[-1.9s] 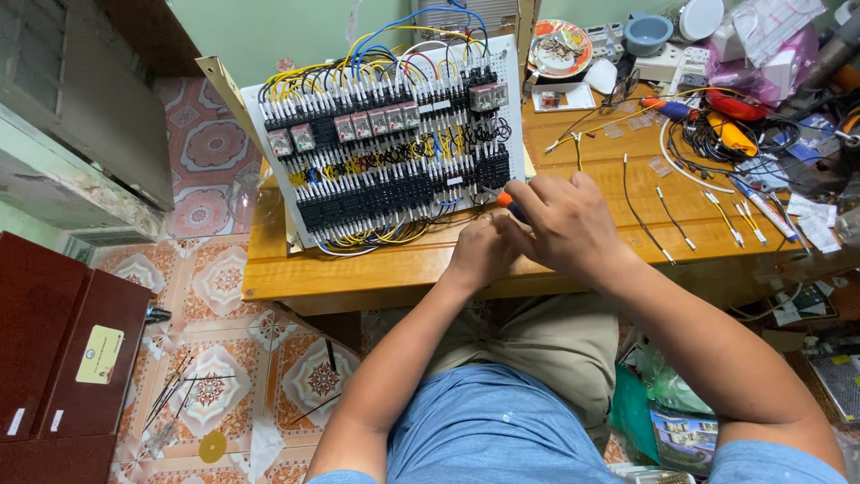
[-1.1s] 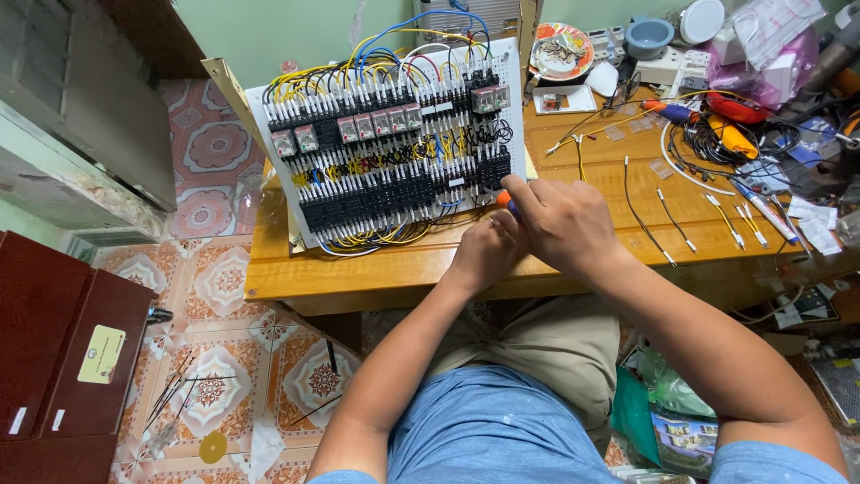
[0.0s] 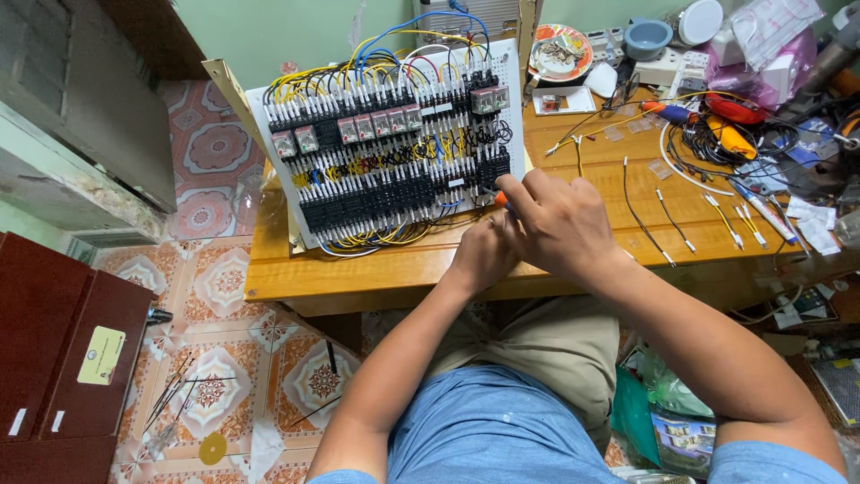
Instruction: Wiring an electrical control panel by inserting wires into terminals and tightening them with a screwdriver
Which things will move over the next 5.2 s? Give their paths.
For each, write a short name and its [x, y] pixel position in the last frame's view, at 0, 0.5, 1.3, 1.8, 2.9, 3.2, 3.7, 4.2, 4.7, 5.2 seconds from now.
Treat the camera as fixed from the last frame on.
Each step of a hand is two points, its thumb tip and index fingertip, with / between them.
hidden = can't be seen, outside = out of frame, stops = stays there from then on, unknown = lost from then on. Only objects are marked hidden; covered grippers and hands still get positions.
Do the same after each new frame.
orange and blue screwdriver: [503, 200] [499, 203] [565, 222] stops
left hand: [523, 248]/[509, 227] [527, 242]/[510, 229] [523, 235]/[531, 236] [525, 232]/[526, 226] [519, 227]/[520, 226] [520, 226]/[520, 226] [518, 223]/[516, 224] [520, 226]/[515, 226] stops
right hand: [509, 211]/[502, 181] [509, 211]/[501, 193] [531, 216]/[536, 212] [531, 227]/[535, 222] [533, 220]/[539, 227] [536, 219]/[540, 225] [536, 219]/[543, 223] [537, 220]/[541, 222] [540, 218]/[544, 219] [534, 223]/[539, 222]

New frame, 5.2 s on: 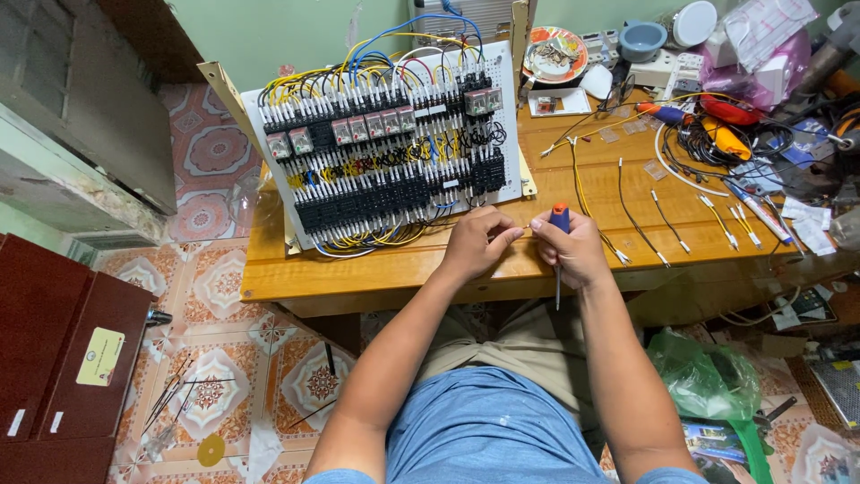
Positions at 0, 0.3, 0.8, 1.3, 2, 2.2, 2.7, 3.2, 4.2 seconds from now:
orange and blue screwdriver: [559, 225] [558, 224] [556, 225] [556, 226] [564, 251] [590, 283] [784, 259] [773, 243] [733, 228]
short red wire with white ends: [527, 227] [525, 227] [524, 228] [524, 229] [535, 253] [550, 273] [755, 244] [738, 225] hidden
left hand: [519, 231]/[513, 231] [518, 231]/[512, 231] [517, 230]/[514, 231] [517, 233]/[515, 232] [525, 249]/[524, 246] [539, 271]/[544, 245] [537, 261]/[536, 236] [539, 259]/[536, 239] [509, 231]/[492, 213]
right hand: [530, 223]/[534, 223] [528, 223]/[533, 222] [529, 226]/[532, 224] [529, 225]/[533, 226] [544, 257]/[554, 263] [569, 287]/[576, 291] [766, 257]/[774, 263] [756, 247]/[767, 254] [680, 226]/[696, 214]

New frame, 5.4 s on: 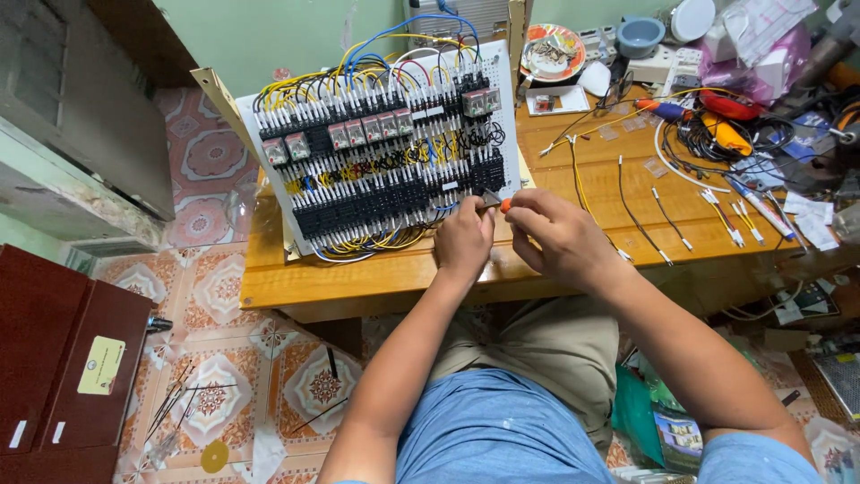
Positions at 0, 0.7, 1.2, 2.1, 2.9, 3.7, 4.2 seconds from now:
left hand: [491, 212]/[482, 207] [484, 212]/[480, 213] [492, 226]/[489, 221] [466, 212]/[471, 209] [465, 215]/[470, 218] [470, 217]/[471, 223] [468, 216]/[470, 226]
right hand: [511, 222]/[509, 218] [518, 222]/[513, 223] [520, 216]/[510, 198] [508, 219]/[508, 181] [517, 224]/[503, 192] [514, 217]/[514, 213] [502, 208]/[505, 205]

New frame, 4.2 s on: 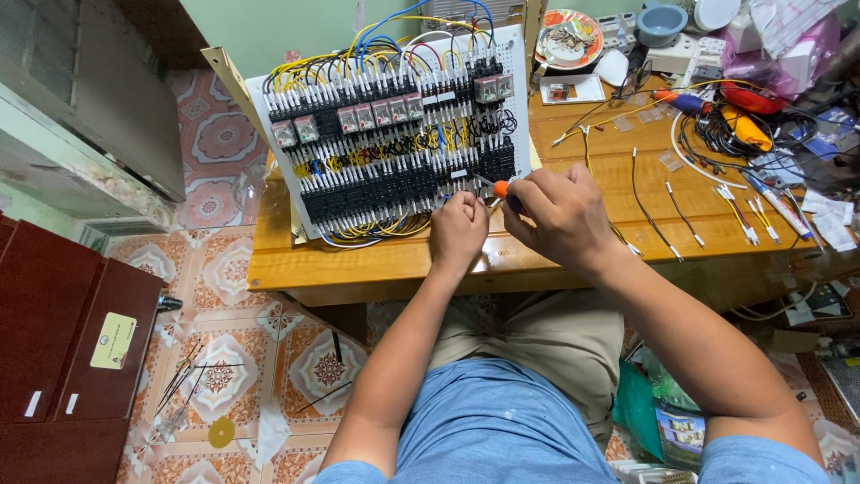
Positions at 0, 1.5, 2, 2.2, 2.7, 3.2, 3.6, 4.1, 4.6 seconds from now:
orange and blue screwdriver: [503, 190] [491, 186] [490, 188] [489, 186] [491, 184] [489, 187] [491, 187] [492, 192] [576, 133]
left hand: [476, 203]/[478, 213] [481, 214]/[481, 224] [497, 222]/[490, 229] [497, 226]/[491, 226] [492, 225]/[491, 227] [490, 223]/[489, 226] [484, 223]/[489, 226] [485, 224]/[488, 224] [500, 215]/[497, 220]
right hand: [510, 195]/[514, 192] [502, 201]/[497, 201] [497, 194]/[501, 181] [500, 195]/[489, 171] [498, 199]/[490, 162] [494, 195]/[489, 172] [484, 198]/[491, 175] [497, 196]/[499, 189] [591, 145]/[581, 132]

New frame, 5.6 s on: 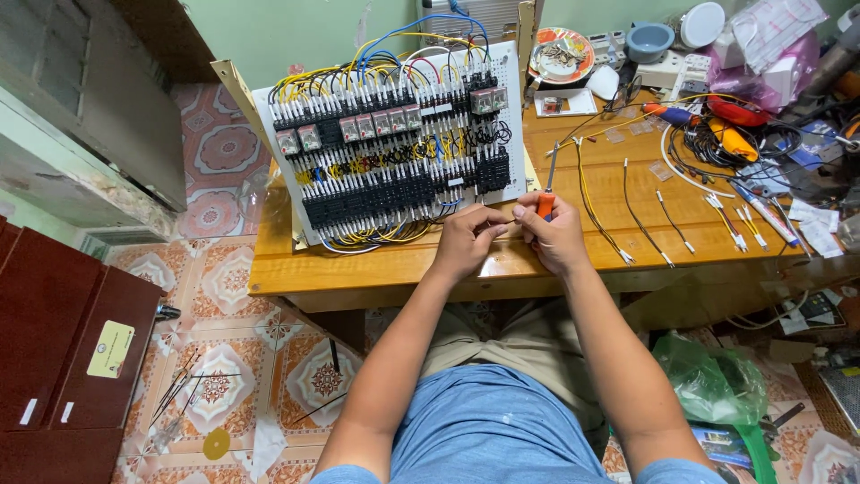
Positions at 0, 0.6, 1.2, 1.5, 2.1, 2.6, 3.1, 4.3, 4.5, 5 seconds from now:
left hand: [507, 224]/[509, 220] [499, 217]/[495, 215] [505, 222]/[501, 216] [500, 221]/[504, 220] [504, 223]/[505, 221] [494, 215]/[494, 217] [493, 215]/[494, 218] [496, 211]/[486, 213] [490, 207]/[481, 212] [499, 212]/[489, 217]

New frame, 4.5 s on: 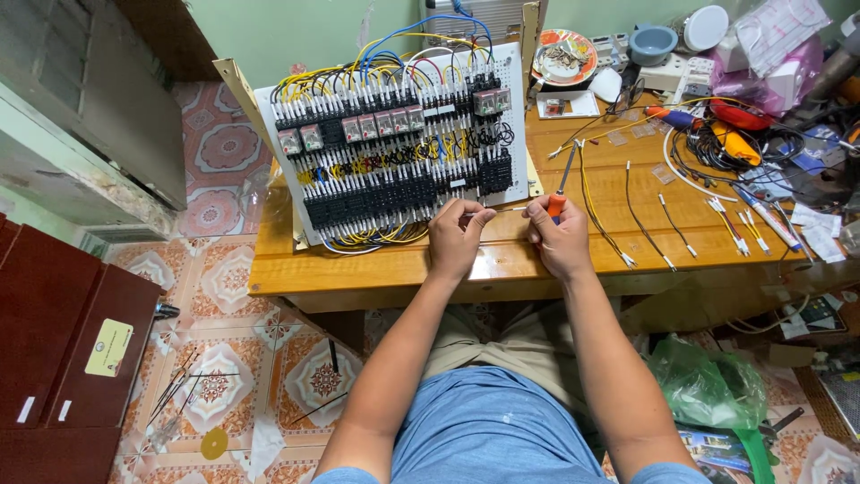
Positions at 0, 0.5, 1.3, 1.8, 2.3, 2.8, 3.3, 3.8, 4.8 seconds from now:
left hand: [492, 208]/[483, 213] [501, 213]/[491, 218] [498, 215]/[495, 217] [500, 217]/[497, 220] [505, 221]/[493, 221] [497, 213]/[486, 218] [496, 211]/[485, 216] [506, 221]/[504, 220] [506, 224]/[505, 225]

